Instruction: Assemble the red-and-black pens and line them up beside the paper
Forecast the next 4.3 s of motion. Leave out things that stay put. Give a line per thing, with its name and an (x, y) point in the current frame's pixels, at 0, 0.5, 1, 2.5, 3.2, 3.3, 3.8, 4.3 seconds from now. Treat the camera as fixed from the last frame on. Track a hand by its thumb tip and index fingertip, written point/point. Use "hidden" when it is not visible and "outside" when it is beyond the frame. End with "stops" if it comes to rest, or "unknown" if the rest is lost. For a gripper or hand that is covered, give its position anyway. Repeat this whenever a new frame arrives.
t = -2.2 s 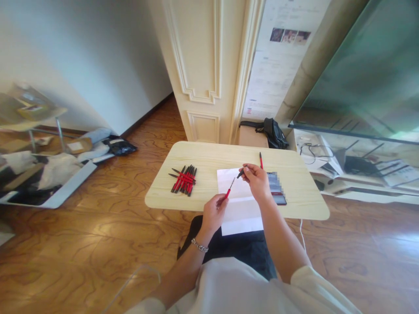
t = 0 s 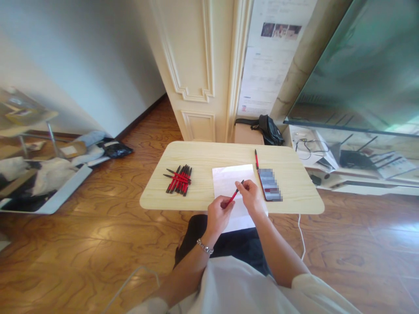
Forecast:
red-and-black pen: (234, 194) (237, 196) (235, 200) (236, 199) (237, 199) (233, 193) (237, 188) (257, 186)
left hand: (235, 203)/(234, 202) (238, 203)/(237, 203) (237, 204)/(237, 205) (238, 205)/(237, 207) (240, 203)/(240, 204) (237, 197)/(237, 196) (242, 192)/(244, 190) (232, 202)/(234, 199)
right hand: (239, 183)/(242, 190) (240, 183)/(242, 187) (238, 186)/(238, 185) (236, 187)/(238, 192) (243, 186)/(238, 186) (246, 188)/(240, 186) (255, 186)/(251, 186) (270, 171)/(263, 177)

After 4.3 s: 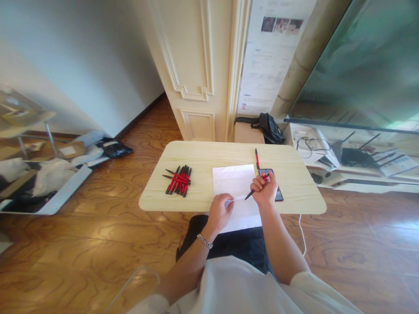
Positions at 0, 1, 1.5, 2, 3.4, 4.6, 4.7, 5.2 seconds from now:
red-and-black pen: (258, 186) (246, 173) (238, 167) (233, 168) (256, 179) (246, 186) (249, 181) (263, 155)
left hand: (232, 202)/(235, 200) (224, 183)/(224, 174) (224, 182)/(222, 173) (223, 182)/(222, 172) (224, 186)/(224, 180) (246, 181)/(248, 186) (244, 179)/(246, 181) (217, 182)/(217, 181)
right hand: (271, 170)/(263, 177) (260, 161)/(248, 168) (230, 165)/(230, 167) (227, 168)/(226, 169) (271, 166)/(258, 172) (246, 193)/(244, 190) (250, 185)/(249, 184) (262, 157)/(264, 157)

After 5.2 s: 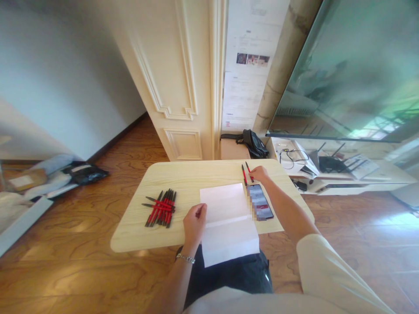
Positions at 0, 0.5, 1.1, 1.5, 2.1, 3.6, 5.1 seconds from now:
red-and-black pen: hidden hidden hidden hidden (158, 211) (223, 212) (229, 214)
left hand: (206, 208)/(206, 206) (206, 207)/(206, 206) (206, 208)/(206, 206) (205, 209)/(206, 206) (156, 206)/(156, 209) (223, 209)/(220, 216) (206, 218)/(206, 221)
right hand: (249, 174)/(251, 173) (248, 175)/(249, 177) (247, 176)/(248, 177) (247, 174)/(247, 174) (229, 210)/(228, 209) (225, 216)/(223, 213) (222, 202)/(227, 202)

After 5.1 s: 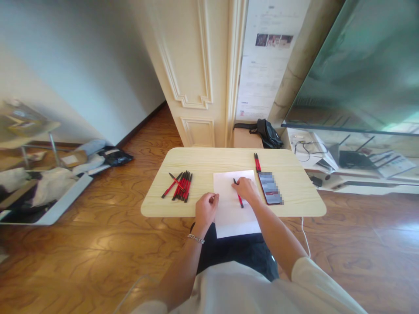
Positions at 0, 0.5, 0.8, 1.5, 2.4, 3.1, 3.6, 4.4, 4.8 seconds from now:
red-and-black pen: (239, 195) (234, 199) (232, 198) (234, 207) (234, 210) (234, 212) (233, 212) (227, 217) (222, 217)
black pen grip section: (235, 182) (234, 185) (236, 187) (234, 190) (234, 192) (235, 193) (235, 192) (241, 180) (229, 188)
left hand: (218, 195)/(218, 198) (236, 193)/(239, 197) (238, 195)/(236, 199) (236, 197)/(238, 202) (236, 199)/(237, 199) (236, 200)/(237, 198) (236, 200)/(236, 199) (230, 204)/(230, 203) (224, 204)/(224, 202)
right hand: (233, 184)/(237, 186) (237, 186)/(232, 187) (236, 182)/(232, 187) (235, 185)/(231, 188) (235, 186)/(233, 187) (235, 187)/(233, 188) (235, 188)/(233, 187) (239, 175)/(238, 174) (227, 189)/(229, 190)

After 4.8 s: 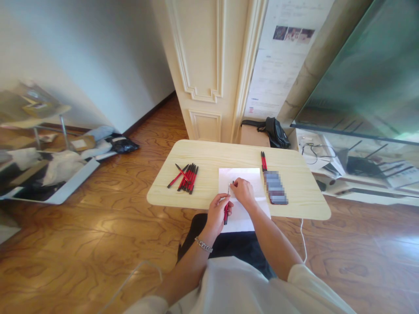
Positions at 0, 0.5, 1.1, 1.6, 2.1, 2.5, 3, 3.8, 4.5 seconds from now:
red-and-black pen: (226, 211) (232, 212) (230, 211) (232, 212) (233, 214) (233, 213) (235, 210) (236, 212) (238, 204)
thin pen refill: (228, 190) (230, 191) (232, 192) (239, 189) (245, 186) stops
left hand: (229, 199)/(229, 197) (236, 198)/(236, 199) (234, 199)/(233, 200) (237, 198)/(237, 199) (238, 200)/(238, 201) (236, 198)/(236, 198) (239, 197)/(235, 197) (240, 199)/(239, 198) (238, 196)/(236, 194)
right hand: (231, 184)/(234, 186) (238, 182)/(236, 187) (237, 185)/(241, 189) (237, 194)/(235, 197) (245, 183)/(246, 189) (245, 182)/(245, 186) (239, 195)/(233, 196) (249, 182)/(248, 184) (241, 202)/(239, 199)

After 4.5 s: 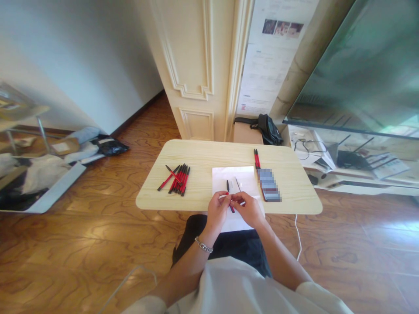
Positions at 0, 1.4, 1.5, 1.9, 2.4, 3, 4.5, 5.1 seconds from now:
red-and-black pen: (231, 204) (247, 187) (247, 187) (246, 184) (238, 189) (229, 199) stops
left hand: (231, 196)/(229, 194) (215, 189)/(215, 194) (217, 191)/(216, 197) (216, 192)/(215, 202) (230, 194)/(232, 189) (228, 196)/(232, 198) (235, 200)/(236, 197) (235, 201)/(237, 198)
right hand: (234, 202)/(233, 199) (258, 187)/(255, 198) (259, 187)/(255, 197) (246, 184)/(249, 187) (240, 189)/(237, 191) (243, 183)/(241, 182) (238, 193)/(236, 192) (239, 190)/(237, 188)

